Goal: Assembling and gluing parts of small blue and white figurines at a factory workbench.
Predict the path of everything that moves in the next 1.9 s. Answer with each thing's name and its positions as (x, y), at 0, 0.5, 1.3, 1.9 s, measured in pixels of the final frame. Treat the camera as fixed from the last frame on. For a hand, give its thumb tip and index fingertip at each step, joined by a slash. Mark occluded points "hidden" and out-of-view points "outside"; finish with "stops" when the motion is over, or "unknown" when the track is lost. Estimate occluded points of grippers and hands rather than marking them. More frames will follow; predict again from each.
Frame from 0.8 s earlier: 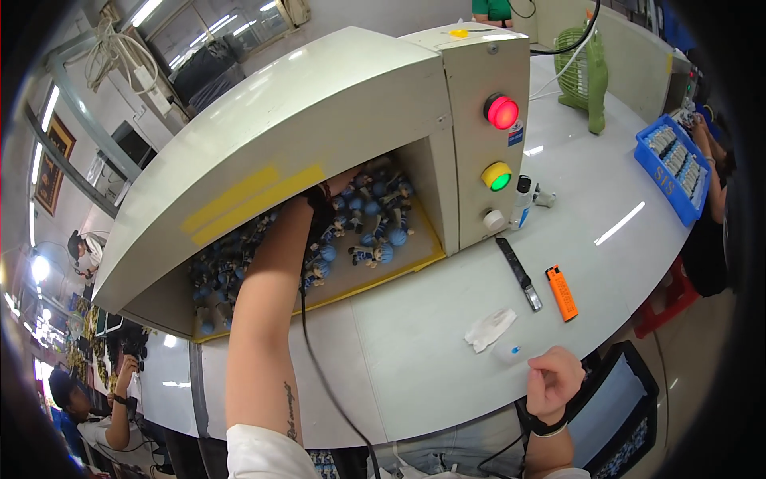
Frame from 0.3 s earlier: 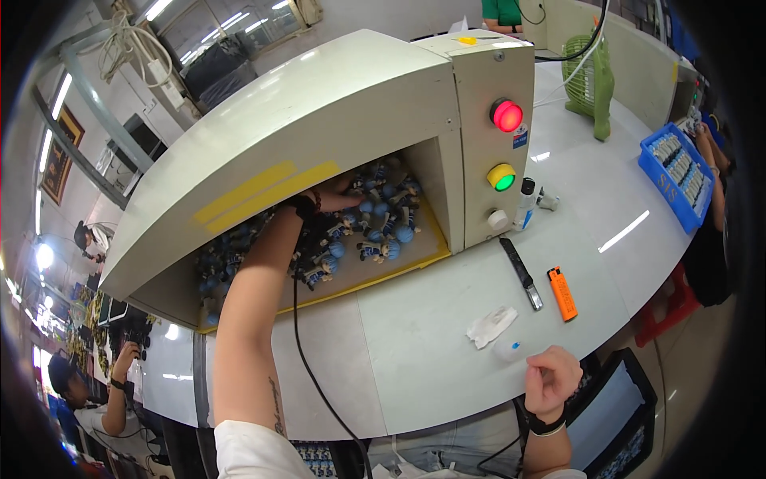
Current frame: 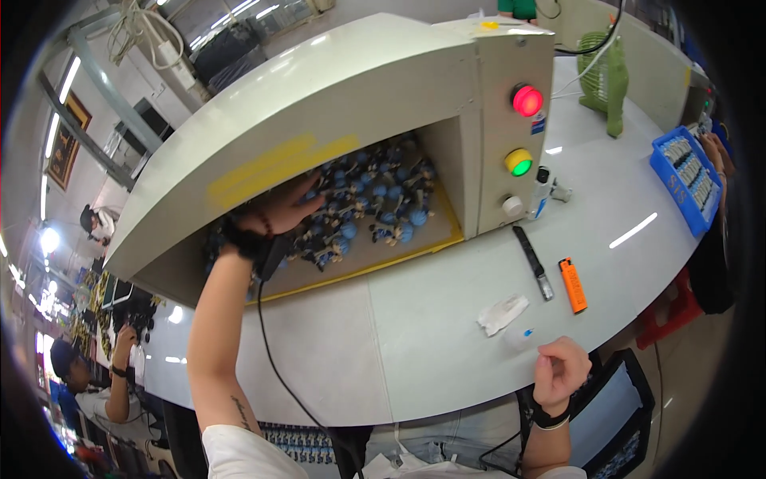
pile of blue and white figurines: (329, 210) (309, 211) stops
left hand: (321, 204)/(316, 175) (249, 289)/(230, 265) (253, 243)/(245, 228) (258, 250)/(247, 230)

